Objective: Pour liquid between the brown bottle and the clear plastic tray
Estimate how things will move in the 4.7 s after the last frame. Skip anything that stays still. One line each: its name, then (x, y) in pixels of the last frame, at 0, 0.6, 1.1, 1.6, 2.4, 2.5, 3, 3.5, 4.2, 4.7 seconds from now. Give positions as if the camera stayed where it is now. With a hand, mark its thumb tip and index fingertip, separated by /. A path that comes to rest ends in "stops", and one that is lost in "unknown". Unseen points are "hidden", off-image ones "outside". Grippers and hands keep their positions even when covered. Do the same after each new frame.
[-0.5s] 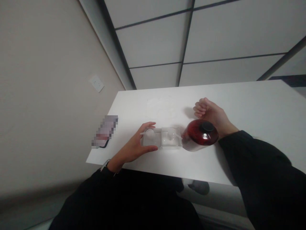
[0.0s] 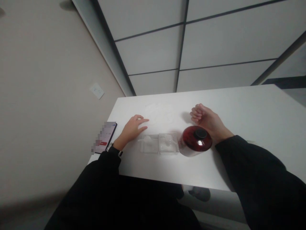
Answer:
left hand: (145, 125)/(148, 120) (150, 125)/(149, 128) (154, 134)/(155, 135) (155, 151)/(155, 139) (157, 155)/(151, 140) (158, 156)/(152, 140) (157, 150)/(156, 138) (157, 145)/(157, 147) (146, 110)/(149, 109) (145, 107)/(147, 106)

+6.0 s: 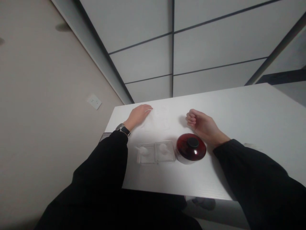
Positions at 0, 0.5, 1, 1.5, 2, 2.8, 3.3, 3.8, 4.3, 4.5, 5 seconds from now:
white pump dispenser top: (143, 151) (143, 151) (143, 151) (143, 151) (142, 153) (136, 146) (135, 147) (134, 144) (146, 115) stops
left hand: (150, 110)/(152, 109) (157, 121)/(161, 112) (132, 138)/(136, 125) (148, 160)/(148, 142) (147, 162)/(148, 141) (141, 153)/(136, 141) (139, 154)/(134, 141) (138, 152)/(133, 138) (147, 114)/(148, 110) (149, 114)/(149, 111) (158, 132)/(162, 123)

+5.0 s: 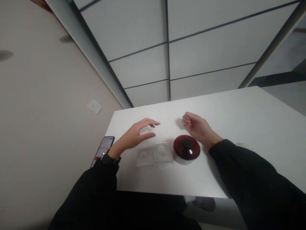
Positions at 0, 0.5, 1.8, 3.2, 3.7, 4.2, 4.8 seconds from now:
white pump dispenser top: (161, 149) (160, 150) (161, 151) (162, 151) (161, 150) (158, 148) (155, 144)
left hand: (156, 134)/(159, 126) (164, 167)/(166, 148) (166, 170)/(162, 151) (165, 168)/(163, 148) (165, 170)/(164, 145) (161, 155)/(159, 141) (159, 151)/(156, 139)

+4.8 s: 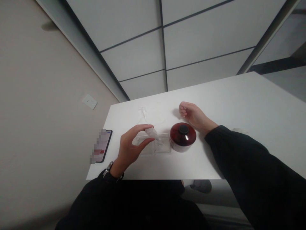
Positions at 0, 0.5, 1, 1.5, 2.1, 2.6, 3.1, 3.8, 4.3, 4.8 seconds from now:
black bottle cap: (184, 130) (184, 130) (184, 130) (184, 130) (185, 130) hidden hidden (188, 105) (177, 102) (178, 111)
white pump dispenser top: (151, 133) (149, 118) (150, 106) (151, 109) stops
left hand: (155, 139)/(152, 128) (151, 121)/(148, 109) (153, 107)/(153, 104) (183, 136)/(198, 124) (186, 134)/(192, 131) (183, 136)/(203, 134) (196, 127)/(178, 124) (193, 109)/(187, 108) (175, 107)/(180, 105) (177, 107)/(179, 101)
right hand: (178, 106)/(185, 110) (178, 103)/(184, 109) (180, 100)/(184, 108) (195, 117)/(171, 117) (196, 136)/(170, 127) (190, 137)/(168, 128) (192, 137)/(172, 128) (199, 138)/(172, 131) (201, 137)/(175, 131) (204, 136)/(176, 132)

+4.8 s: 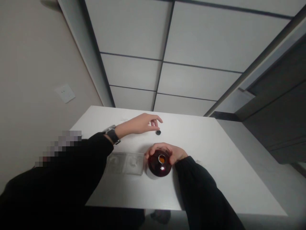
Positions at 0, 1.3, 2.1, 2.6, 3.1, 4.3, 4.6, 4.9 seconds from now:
brown bottle: (160, 163) (136, 200) (134, 181) stops
clear square bottle: (115, 163) (102, 171) (102, 178) (97, 180) stops
clear square bottle: (134, 164) (134, 164) (132, 154) (135, 154) stops
left hand: (159, 130)/(162, 125) (102, 192)/(101, 163) (99, 198)/(105, 157) (98, 198)/(106, 155) (101, 201)/(114, 155) (101, 200)/(114, 160) stops
right hand: (174, 165)/(153, 155) (143, 212)/(134, 180) (117, 207)/(134, 162) (116, 203)/(133, 166) stops

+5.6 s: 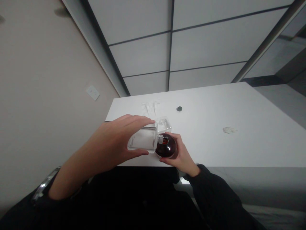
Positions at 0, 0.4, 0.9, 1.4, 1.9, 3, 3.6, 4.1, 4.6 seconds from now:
brown bottle: (166, 146) (167, 146) (167, 147) (167, 147) (167, 146) (170, 147) (172, 147) (173, 149) (173, 152)
clear square bottle: (143, 139) (144, 139) (145, 139) (146, 140) (149, 140) (154, 139) (160, 136) (163, 138) (170, 141)
left hand: (150, 149)/(153, 125) (149, 148)/(153, 128) (149, 148)/(157, 131) (149, 147)/(159, 131) (151, 148)/(161, 132) (157, 149)/(168, 140) (165, 149)/(172, 143) (165, 153)/(172, 141) (171, 149)/(184, 132)

